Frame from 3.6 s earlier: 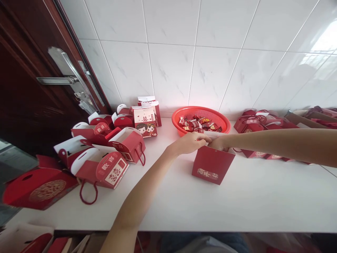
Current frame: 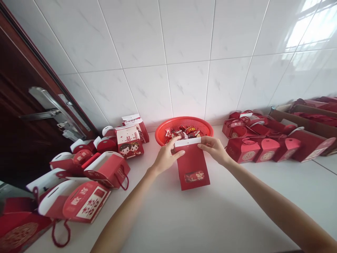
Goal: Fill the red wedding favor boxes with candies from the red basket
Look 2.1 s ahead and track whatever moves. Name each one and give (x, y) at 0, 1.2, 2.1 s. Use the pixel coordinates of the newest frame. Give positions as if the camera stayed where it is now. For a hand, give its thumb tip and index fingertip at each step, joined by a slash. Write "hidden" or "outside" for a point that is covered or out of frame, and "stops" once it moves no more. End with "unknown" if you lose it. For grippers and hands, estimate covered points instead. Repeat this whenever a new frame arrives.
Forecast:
left hand: (184, 151)/(181, 137) (179, 148)/(180, 143) (182, 151)/(183, 150)
right hand: (197, 144)/(200, 146) (195, 147)/(192, 139) (195, 148)/(191, 150)

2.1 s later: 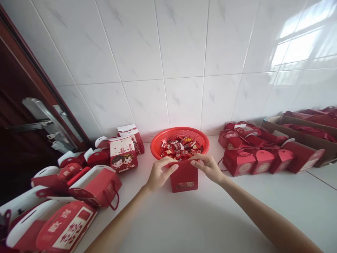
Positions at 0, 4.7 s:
flat-sided red gift bag with gold label: (184, 176) (286, 173)
right hand: (191, 161)/(187, 163) (204, 204)/(195, 200)

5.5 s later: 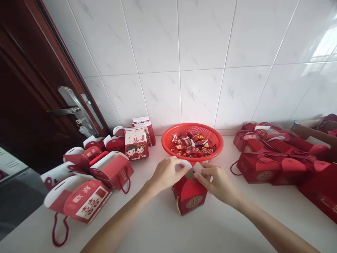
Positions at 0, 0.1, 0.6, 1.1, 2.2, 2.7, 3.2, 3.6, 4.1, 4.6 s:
red favor box with round gold emblem and cream rope handles: (190, 190) (188, 191) (182, 195) (180, 186) (182, 184) stops
left hand: (188, 166)/(189, 170) (191, 168)/(188, 173) (170, 193)/(180, 171) (164, 195)/(179, 165) (171, 157)/(173, 155) (169, 149)/(171, 148) (171, 152)/(173, 152) (171, 152)/(173, 152) (181, 153)/(183, 153) (183, 144)/(189, 144)
right hand: (194, 170)/(209, 185) (192, 171)/(206, 186) (191, 205)/(187, 174) (192, 193)/(189, 165) (209, 152)/(208, 158) (195, 147)/(194, 146) (193, 158)/(185, 150) (187, 148)/(182, 145) (194, 142)/(186, 136) (194, 141)/(189, 138)

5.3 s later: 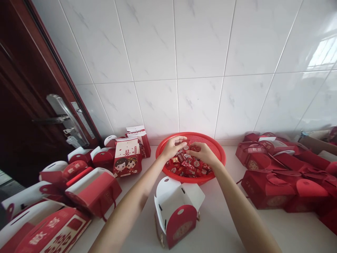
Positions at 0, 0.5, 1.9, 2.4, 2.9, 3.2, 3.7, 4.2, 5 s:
bunch of red and white wrapped candies: (183, 147) (179, 144) (178, 142) (178, 142) (178, 142) (186, 143) (187, 141) (187, 142) (182, 139)
left hand: (187, 143)/(187, 139) (185, 138)/(186, 144) (186, 140)/(184, 143) (185, 141)/(184, 143) (183, 140)/(184, 135) (184, 140)/(187, 137) (188, 141)/(187, 144) (190, 143)/(189, 147) (185, 137)/(182, 143)
right hand: (186, 152)/(187, 149) (189, 147)/(191, 150) (191, 166)/(190, 164) (189, 168)/(190, 164) (192, 140)/(191, 145) (191, 142)/(189, 144) (191, 142)/(192, 143) (190, 143)/(191, 146) (200, 158)/(196, 155)

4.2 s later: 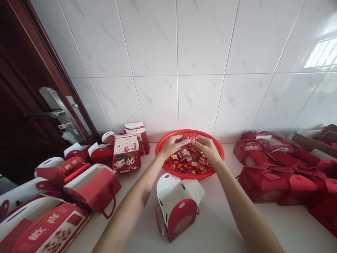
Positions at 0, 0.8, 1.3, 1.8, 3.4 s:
bunch of red and white wrapped candies: (187, 139) (182, 136) (181, 135) (184, 136) hidden
left hand: (190, 140)/(189, 144) (185, 134)/(182, 140) (182, 133)/(182, 136) (185, 134)/(182, 139) unknown
right hand: (191, 140)/(192, 143) (199, 155)/(195, 152) (194, 146)/(194, 147) (199, 141)/(202, 141) (203, 153)/(201, 149)

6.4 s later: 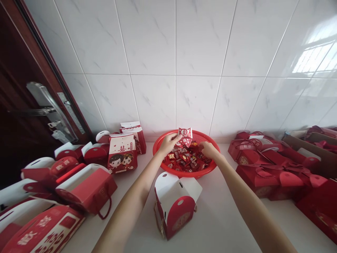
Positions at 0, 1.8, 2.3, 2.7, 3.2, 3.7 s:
bunch of red and white wrapped candies: (185, 137) hidden (176, 142) (183, 167) (178, 173) (179, 176)
red wrapped candy with yellow lettering: hidden (199, 139) (195, 143) (190, 154) (188, 157) (185, 161)
right hand: (196, 151)/(197, 149) (202, 139)/(201, 138) (200, 148)/(196, 136) (197, 158)/(195, 150) (198, 161)/(196, 162) (199, 163)/(191, 167)

